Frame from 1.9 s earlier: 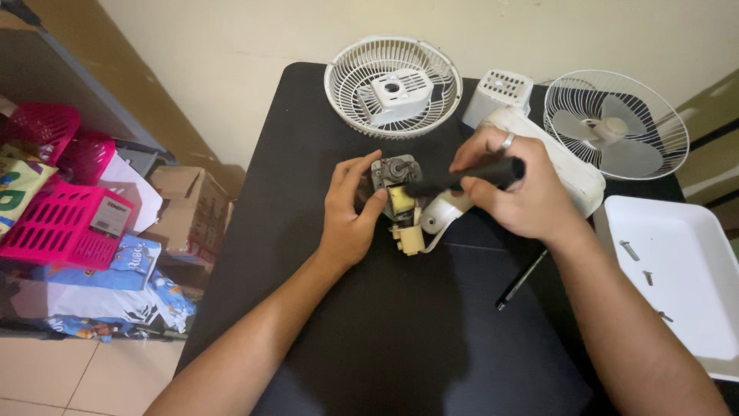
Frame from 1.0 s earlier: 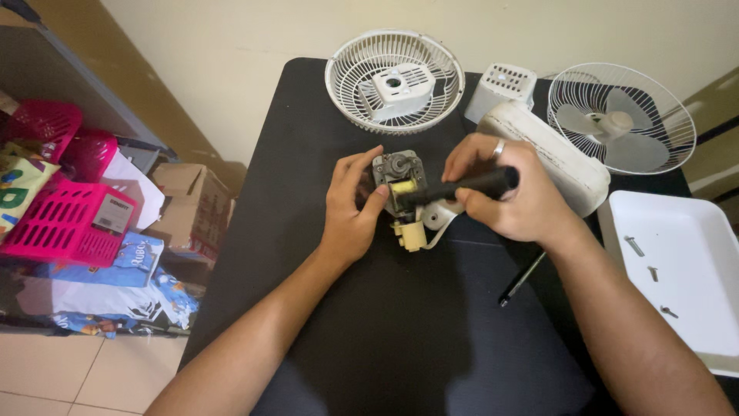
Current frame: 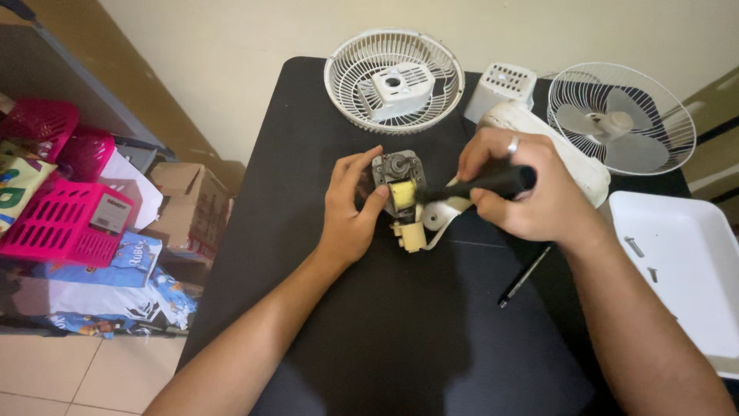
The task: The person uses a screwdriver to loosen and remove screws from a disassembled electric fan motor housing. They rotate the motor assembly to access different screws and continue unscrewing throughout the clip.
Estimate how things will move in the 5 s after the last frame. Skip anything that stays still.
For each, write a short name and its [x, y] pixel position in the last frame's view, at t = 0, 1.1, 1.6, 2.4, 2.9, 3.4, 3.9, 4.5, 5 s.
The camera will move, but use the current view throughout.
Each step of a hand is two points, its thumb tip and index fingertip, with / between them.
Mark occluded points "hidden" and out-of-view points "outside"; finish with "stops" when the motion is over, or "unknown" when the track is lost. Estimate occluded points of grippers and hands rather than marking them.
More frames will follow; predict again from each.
black cleaning brush: [478, 186] [463, 182] [447, 185] [457, 179] [457, 183] [454, 181] [453, 182] [465, 187] [449, 191]
right hand: [471, 199]/[471, 180] [464, 193]/[463, 175] [450, 197]/[451, 179] [460, 190]/[461, 172] [457, 194]/[455, 176] [458, 195]/[455, 177] [462, 196]/[459, 179] [466, 198]/[463, 181] [446, 202]/[451, 185]

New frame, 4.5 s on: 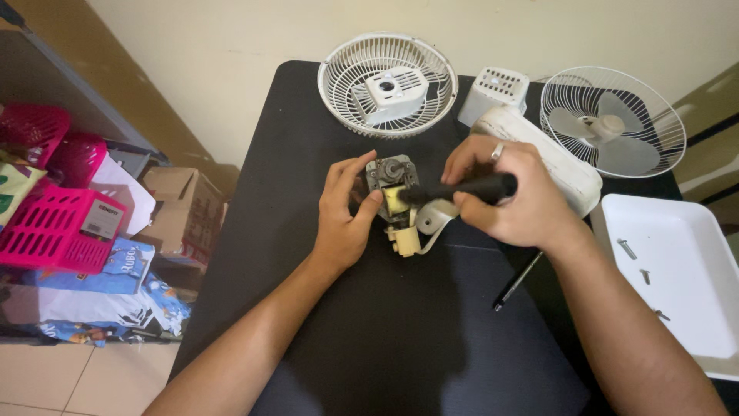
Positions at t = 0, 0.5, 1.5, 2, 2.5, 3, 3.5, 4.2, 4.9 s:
black cleaning brush: [460, 191] [443, 195] [453, 205] [453, 209] [454, 210] [441, 209] [454, 207] [463, 184] [453, 189]
right hand: [460, 201]/[457, 184] [440, 206]/[445, 189] [457, 212]/[457, 199] [456, 219]/[453, 203] [458, 219]/[457, 203] [444, 217]/[439, 201] [459, 216]/[455, 201] [467, 195]/[464, 178] [457, 200]/[453, 185]

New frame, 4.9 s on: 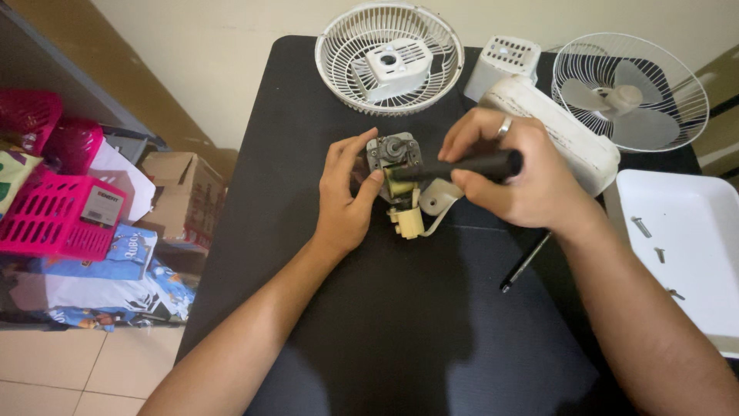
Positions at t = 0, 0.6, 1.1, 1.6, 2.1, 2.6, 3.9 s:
black cleaning brush: [457, 169] [457, 166] [470, 150] [440, 119] [453, 118] [467, 116] [482, 119]
fan motor with yellow coil: [398, 178] [398, 180] [399, 179] [399, 179] [408, 189] stops
white fan base with stand: [553, 132] [553, 132] [553, 132] [565, 142] [567, 137] stops
left hand: [377, 173]/[373, 132] [378, 175]/[374, 133] [379, 175]/[375, 134] [378, 175]/[372, 136] [388, 182]/[386, 140] stops
right hand: [462, 181]/[458, 165] [465, 180]/[461, 162] [473, 153]/[475, 139] [454, 119]/[456, 91] [474, 108]/[479, 93] [483, 105]/[494, 92] [483, 107]/[504, 103]

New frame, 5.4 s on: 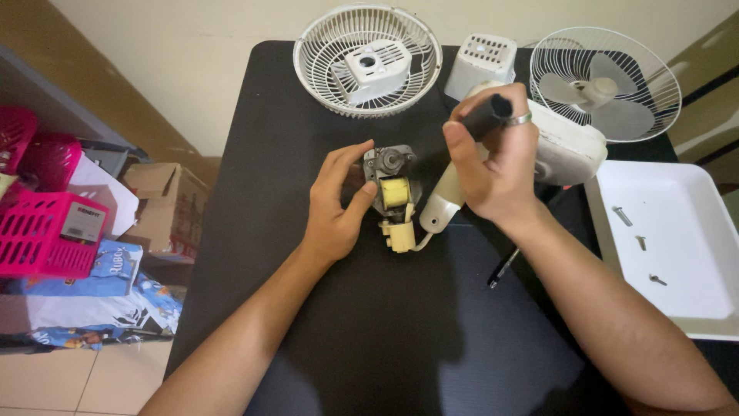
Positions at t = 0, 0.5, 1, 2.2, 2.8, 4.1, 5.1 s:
black cleaning brush: [473, 129] [458, 155] [451, 166] [446, 172] [447, 177] [446, 175] [442, 168]
right hand: [452, 126]/[473, 117] [437, 153]/[460, 134] [433, 163]/[458, 142] [433, 169]/[458, 149] [438, 170]/[457, 150] [427, 175]/[440, 155] [424, 173]/[431, 156]

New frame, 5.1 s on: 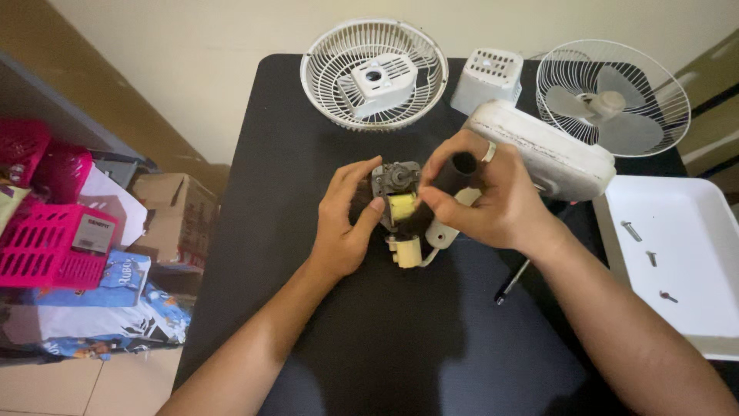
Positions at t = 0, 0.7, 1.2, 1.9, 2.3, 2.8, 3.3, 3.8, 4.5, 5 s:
black cleaning brush: [445, 187] [448, 179] [469, 153] [412, 177] [398, 186] [393, 176] [327, 175] [326, 173] [346, 211] [317, 182]
fan motor with yellow coil: [400, 205] [399, 201] [397, 208] [411, 212] [411, 228] [399, 217] [392, 206] [375, 201] [377, 205] [375, 209]
white fan base with stand: [543, 150] [553, 161] stops
left hand: [380, 199]/[378, 158] [379, 198]/[377, 157] [378, 201]/[370, 159] [379, 213]/[382, 177] [375, 202]/[387, 188] [390, 210]/[370, 172] [356, 193]/[338, 177] [348, 178]/[333, 161] [373, 196]/[358, 172] [353, 188]/[335, 175]
right hand: [426, 192]/[434, 176] [434, 174]/[446, 158] [455, 150]/[468, 136] [435, 128]/[428, 135] [389, 151]/[388, 165] [394, 152]/[377, 134] [378, 232]/[387, 148] [364, 229]/[379, 154] [364, 228]/[381, 158] [361, 235]/[377, 162]

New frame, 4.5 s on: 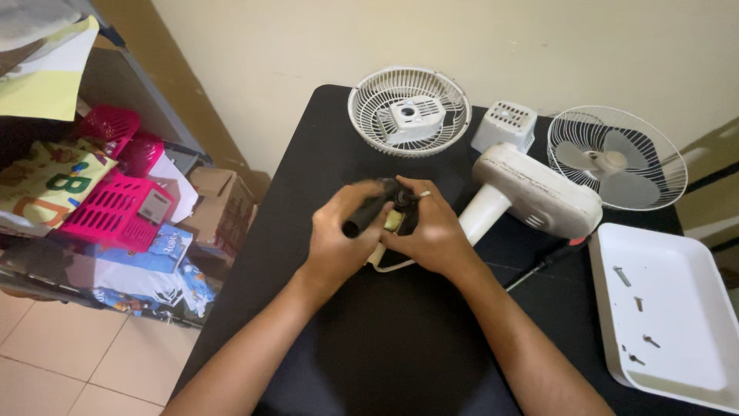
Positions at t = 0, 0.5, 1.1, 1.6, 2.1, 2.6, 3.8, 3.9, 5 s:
black cleaning brush: [367, 213] [347, 189] [374, 205] [369, 205] [394, 218] [393, 214] [376, 215] [374, 214] [374, 209]
fan motor with yellow coil: [394, 217] [392, 220] [397, 219] [396, 219] [403, 207] [404, 206] [397, 215] stops
left hand: [391, 203]/[382, 183] [375, 197]/[363, 185] [391, 203]/[376, 187] [393, 202]/[380, 185] [384, 226]/[393, 207] [393, 220]/[401, 197] [390, 225]/[380, 205] [388, 226]/[378, 205] [388, 222]/[368, 213]

